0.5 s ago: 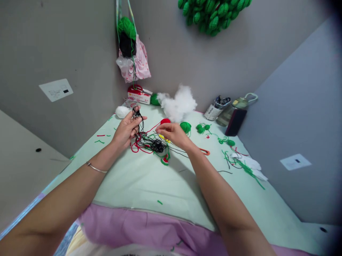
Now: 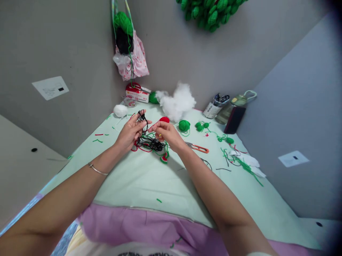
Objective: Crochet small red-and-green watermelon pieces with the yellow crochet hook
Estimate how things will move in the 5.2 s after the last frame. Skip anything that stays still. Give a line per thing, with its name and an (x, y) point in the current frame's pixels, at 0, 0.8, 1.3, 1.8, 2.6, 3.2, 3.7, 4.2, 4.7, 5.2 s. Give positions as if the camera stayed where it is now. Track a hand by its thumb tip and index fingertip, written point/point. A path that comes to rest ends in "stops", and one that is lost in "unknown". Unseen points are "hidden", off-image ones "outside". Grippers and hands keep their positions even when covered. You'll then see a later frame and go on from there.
tangled black yarn: (151, 142) (150, 142) (151, 143) (151, 143) (152, 143) (150, 139) (140, 135) (150, 139) (143, 133) (151, 142)
left hand: (148, 122)/(146, 111) (147, 122)/(144, 112) (148, 122)/(143, 112) (148, 125)/(141, 113) (150, 126)/(142, 109) (134, 113)/(133, 119) (124, 112)/(122, 108) (158, 128)/(156, 136) (168, 145)/(172, 135) (161, 138)/(162, 140)
right hand: (153, 129)/(154, 131) (152, 130)/(154, 129) (153, 128)/(155, 127) (155, 127)/(157, 126) (157, 124)/(156, 125) (194, 103)/(193, 106) (244, 96)/(237, 101) (192, 102)/(190, 107) (175, 113)/(171, 118) (244, 92)/(245, 95)

